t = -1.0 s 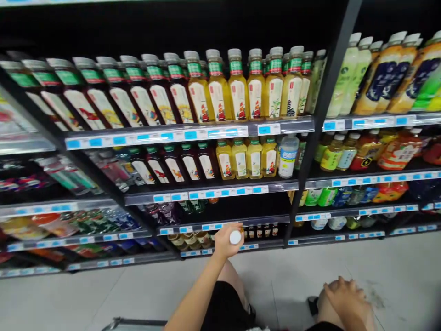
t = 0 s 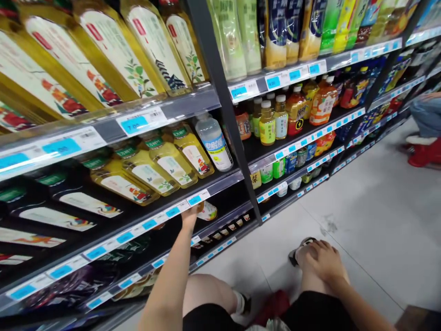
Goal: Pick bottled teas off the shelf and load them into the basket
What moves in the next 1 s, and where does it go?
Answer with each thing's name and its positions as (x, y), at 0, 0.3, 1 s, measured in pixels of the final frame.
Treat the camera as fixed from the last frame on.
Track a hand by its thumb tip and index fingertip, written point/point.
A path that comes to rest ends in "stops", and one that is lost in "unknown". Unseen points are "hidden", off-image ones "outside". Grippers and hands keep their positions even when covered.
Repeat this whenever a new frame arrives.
left hand: (199, 199)/(197, 197) (202, 196)/(197, 193) (185, 258)/(182, 251)
right hand: (309, 255)/(309, 248) (308, 253)/(307, 247) (297, 253)/(298, 248)

